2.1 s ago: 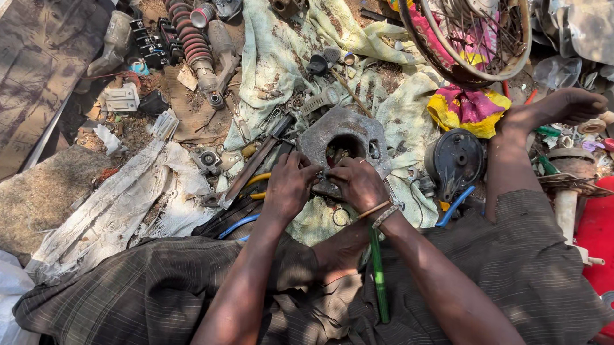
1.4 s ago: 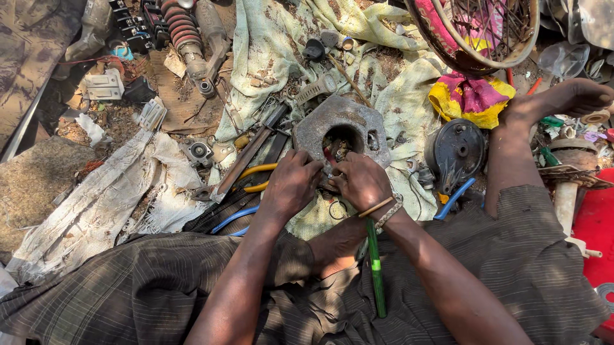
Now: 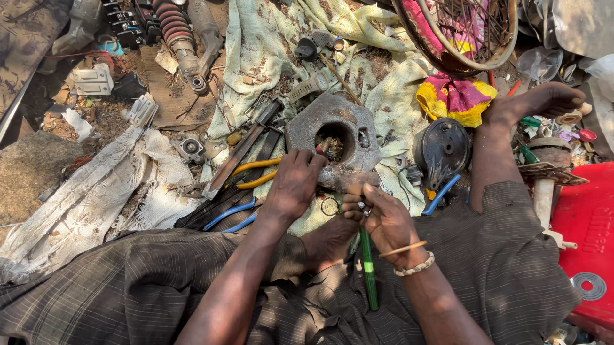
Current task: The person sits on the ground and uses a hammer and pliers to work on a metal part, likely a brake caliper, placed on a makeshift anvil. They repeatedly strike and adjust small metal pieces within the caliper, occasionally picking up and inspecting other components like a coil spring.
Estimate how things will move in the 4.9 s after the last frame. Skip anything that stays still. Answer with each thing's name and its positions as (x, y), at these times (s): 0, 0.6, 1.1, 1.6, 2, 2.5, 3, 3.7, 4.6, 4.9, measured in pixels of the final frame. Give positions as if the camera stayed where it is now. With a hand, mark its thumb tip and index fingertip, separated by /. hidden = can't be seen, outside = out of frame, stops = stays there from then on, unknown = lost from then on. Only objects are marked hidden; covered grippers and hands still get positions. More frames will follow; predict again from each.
left hand: (314, 174)/(323, 159) (309, 175)/(317, 169) (194, 179)/(195, 170) (68, 323)/(38, 308) (92, 325)/(76, 301) (95, 325)/(81, 290) (358, 266)/(386, 231) (260, 209)/(256, 190) (298, 220)/(291, 215) (298, 211)/(292, 209)
right hand: (372, 187)/(355, 187) (383, 185)/(366, 186) (378, 181)/(371, 168) (330, 251)/(317, 236) unknown

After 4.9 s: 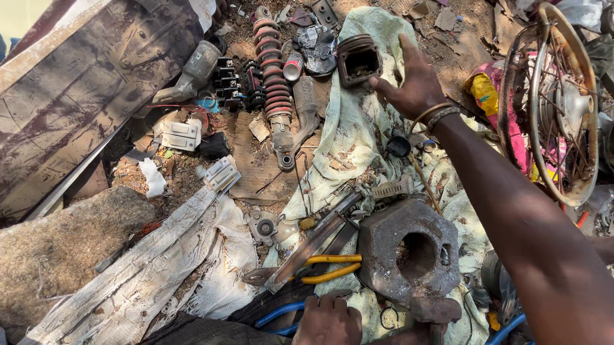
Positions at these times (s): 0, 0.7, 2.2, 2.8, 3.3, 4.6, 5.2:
rusty metal housing with round pulley: (359, 60) (354, 50) (348, 129) outside (384, 334) outside outside
left hand: (350, 321)/(342, 316) (358, 330)/(349, 323) (342, 289)/(342, 279) outside/(426, 320) outside/(391, 318) (361, 315)/(397, 331) (363, 331)/(384, 313)
right hand: (372, 81)/(405, 33) (349, 51)/(378, 13) (339, 132)/(365, 110) outside/(409, 335) (436, 336)/(391, 333) outside outside/(425, 323)

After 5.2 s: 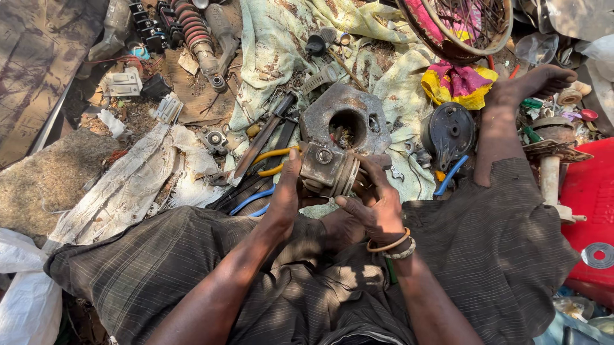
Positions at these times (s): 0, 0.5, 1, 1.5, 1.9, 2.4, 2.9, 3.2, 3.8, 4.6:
rusty metal housing with round pulley: (331, 171) (356, 160) (335, 169) (309, 148) (323, 146) (363, 126) (355, 121) (355, 121) (355, 121) (348, 120)
hammer with green handle: (388, 235) (388, 235) (388, 235) (385, 215) (413, 148) (408, 135) stops
small steel wrench: (397, 174) (397, 174) (397, 174) (397, 174) (397, 174) hidden hidden hidden hidden (397, 131)
left hand: (292, 156)/(324, 157) (344, 189)/(315, 143) (342, 202)/(319, 141) (321, 174)/(291, 138) (333, 166)/(301, 128) (353, 153)/(340, 108) (326, 169)/(317, 133) (303, 170)/(297, 150) (294, 173)/(288, 157) (352, 137)/(329, 97)
right hand: (338, 201)/(359, 158) (392, 176)/(364, 164) (383, 183)/(360, 175) (373, 215)/(376, 197) (409, 150)/(422, 127) (360, 155)/(372, 120) (391, 157)/(389, 153) (356, 178)/(361, 166) (351, 176)/(363, 186) (399, 137)/(395, 129)

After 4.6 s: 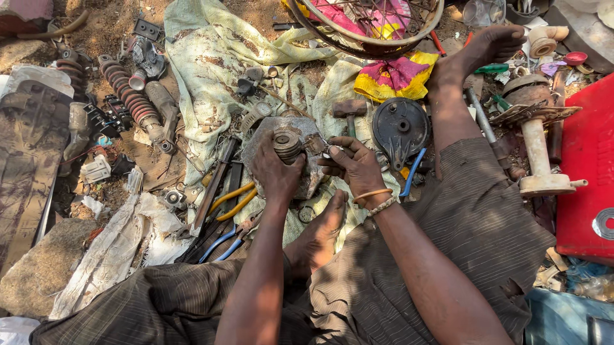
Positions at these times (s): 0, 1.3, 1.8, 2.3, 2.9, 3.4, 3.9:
small steel wrench: (325, 146) (316, 148) (317, 141) (317, 142) (314, 153) (262, 201) (293, 193)
left hand: (306, 158)/(269, 130) (309, 168)/(279, 130) (309, 169)/(277, 129) (310, 167)/(276, 131) (311, 160)/(305, 152) (255, 199)/(260, 194) (294, 196)/(288, 188)
right hand: (334, 149)/(333, 141) (310, 154)/(316, 141) (317, 147)/(319, 143) (309, 157)/(313, 136) (320, 152)/(315, 143) (344, 171)/(344, 173) (332, 163)/(335, 164)

